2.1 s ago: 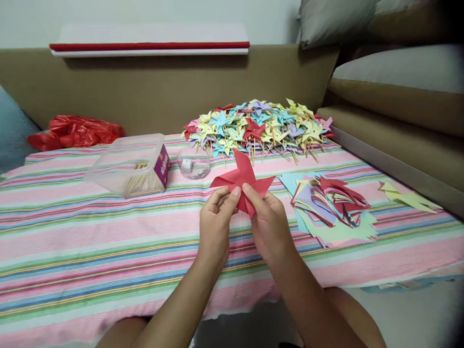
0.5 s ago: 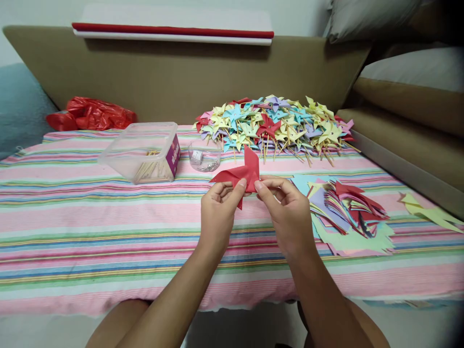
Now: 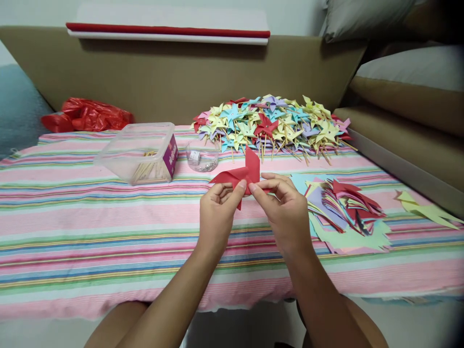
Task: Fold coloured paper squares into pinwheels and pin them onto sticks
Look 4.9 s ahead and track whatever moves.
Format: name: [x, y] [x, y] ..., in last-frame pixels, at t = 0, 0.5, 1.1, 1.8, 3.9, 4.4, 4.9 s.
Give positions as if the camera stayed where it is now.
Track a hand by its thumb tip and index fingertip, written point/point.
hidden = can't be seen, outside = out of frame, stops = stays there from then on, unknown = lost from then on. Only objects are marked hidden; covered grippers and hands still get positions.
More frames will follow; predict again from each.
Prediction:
red paper pinwheel: [246, 178] [246, 179] [253, 182] [254, 184] [57, 170] [30, 157] [41, 162]
left hand: [248, 182]/[245, 186] [250, 182]/[242, 191] [258, 185]/[247, 200] [259, 188]/[248, 201] [55, 167]/[69, 176] [20, 158]/[40, 161] [28, 162]/[54, 167]

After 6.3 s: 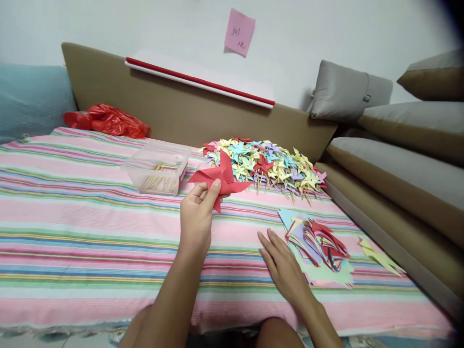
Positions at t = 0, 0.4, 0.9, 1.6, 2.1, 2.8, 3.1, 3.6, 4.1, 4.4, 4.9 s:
red paper pinwheel: [221, 180] [229, 187] [228, 195] [247, 196] [248, 196] [248, 198] [248, 198] [248, 198] [246, 201] stops
small metal pin: hidden hidden [256, 191] [249, 201] [248, 202] [248, 202] [249, 202] hidden hidden hidden hidden
left hand: [223, 181]/[220, 187] [233, 187]/[224, 198] [229, 195]/[224, 205] [245, 197]/[239, 212] [246, 199]/[244, 209] [246, 205]/[246, 207] [245, 205]/[245, 211] [245, 205]/[244, 209] [245, 207]/[243, 209] [243, 207]/[242, 208] [241, 208]/[236, 215]
right hand: [264, 251]/[260, 234] [262, 246]/[258, 234] [261, 193]/[262, 192] [254, 202]/[251, 205] [253, 203]/[250, 204] [253, 203]/[250, 206] [251, 202]/[250, 204] [251, 202]/[257, 198] [247, 203]/[244, 198] [246, 204]/[243, 199] [245, 204]/[242, 201]

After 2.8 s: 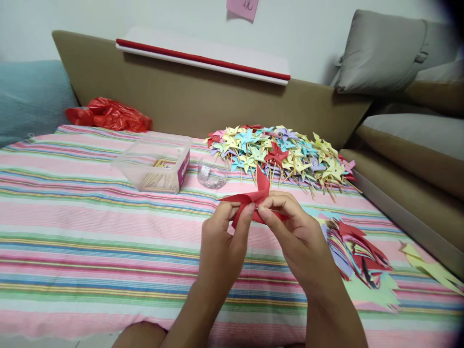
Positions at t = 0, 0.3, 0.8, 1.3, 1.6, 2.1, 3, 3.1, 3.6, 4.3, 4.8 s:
left hand: [253, 209]/[254, 213] [252, 210]/[253, 217] [253, 210]/[252, 215] [252, 211]/[250, 214] [250, 211]/[249, 212] [247, 211]/[241, 221] [247, 210]/[243, 215] [247, 210]/[244, 215] [246, 210]/[244, 213] [247, 206]/[240, 217] [245, 206]/[239, 217]
right hand: [263, 208]/[258, 211] [261, 207]/[259, 208] [260, 206]/[268, 199] [255, 208]/[252, 200] [254, 208]/[249, 200] [252, 208]/[248, 203] stops

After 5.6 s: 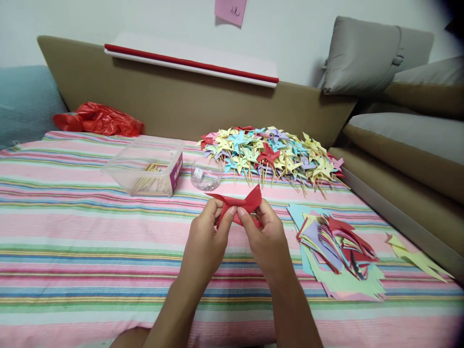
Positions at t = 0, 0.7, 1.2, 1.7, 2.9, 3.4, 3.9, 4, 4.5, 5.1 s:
red paper pinwheel: [237, 205] [233, 206] [238, 206] [245, 204] [254, 199] [260, 194] [266, 192] [265, 191] [261, 193] [278, 188]
left hand: [234, 208]/[229, 220] [232, 209]/[225, 219] [231, 210]/[227, 212] [231, 211]/[235, 203] [220, 203]/[217, 192] [168, 155]/[162, 159] unknown
right hand: [239, 207]/[236, 200] [235, 210]/[231, 203] [236, 207]/[234, 203] [244, 204]/[240, 198] [254, 199]/[252, 197] [263, 195]/[258, 193] [268, 192]/[264, 193] [266, 191]/[262, 191] [264, 193]/[259, 191] [277, 191]/[275, 193]

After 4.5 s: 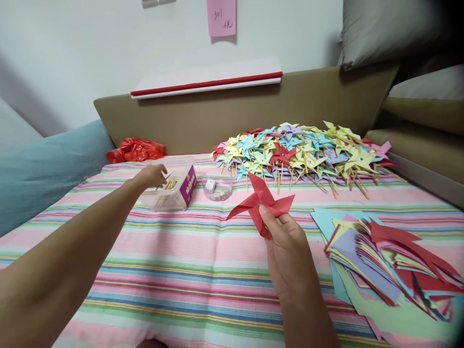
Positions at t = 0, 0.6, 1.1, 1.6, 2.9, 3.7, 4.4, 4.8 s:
red paper pinwheel: [262, 203] [276, 197] [239, 237] [242, 261] [252, 279] [249, 207] [196, 194] [217, 172]
small metal pin: hidden hidden hidden hidden hidden hidden [195, 195] [221, 172]
wooden stick: hidden [221, 208] [225, 222] [226, 243] [230, 255] [236, 231] [205, 229] [231, 206]
left hand: [173, 173]/[170, 173] [225, 208]/[226, 205] [228, 232]/[228, 225] [229, 249]/[225, 243] [232, 262]/[231, 260] [234, 239]/[240, 230] [206, 220]/[206, 214] [204, 215]/[215, 207]
right hand: [261, 203]/[262, 199] [273, 201]/[274, 203] [244, 223]/[244, 224] [245, 252]/[253, 250] [254, 257]/[255, 256] [247, 211]/[247, 213] [207, 240]/[207, 252] [236, 222]/[239, 233]

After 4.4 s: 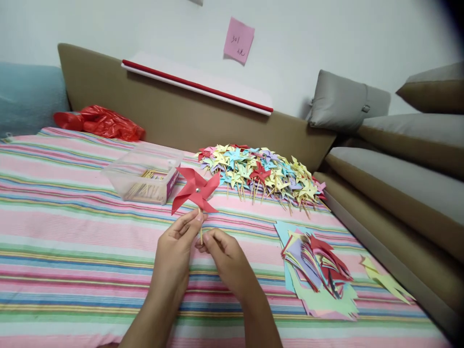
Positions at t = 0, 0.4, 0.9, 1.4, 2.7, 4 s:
red paper pinwheel: [197, 190] [226, 175] [314, 144] [294, 184] stops
small metal pin: [197, 190] [226, 176] [316, 145] hidden hidden hidden
wooden stick: [201, 224] [229, 207] [312, 166] hidden hidden hidden
red slit paper square: [330, 256] [330, 256] [330, 256] [330, 256] [342, 217] [212, 228]
left hand: [206, 215]/[200, 211] [206, 210]/[210, 206] [213, 216]/[222, 216] [229, 222]/[237, 228] [284, 267]/[281, 255] [216, 231]/[213, 221]
right hand: [204, 234]/[199, 246] [234, 221]/[232, 232] [309, 169]/[307, 177] unknown

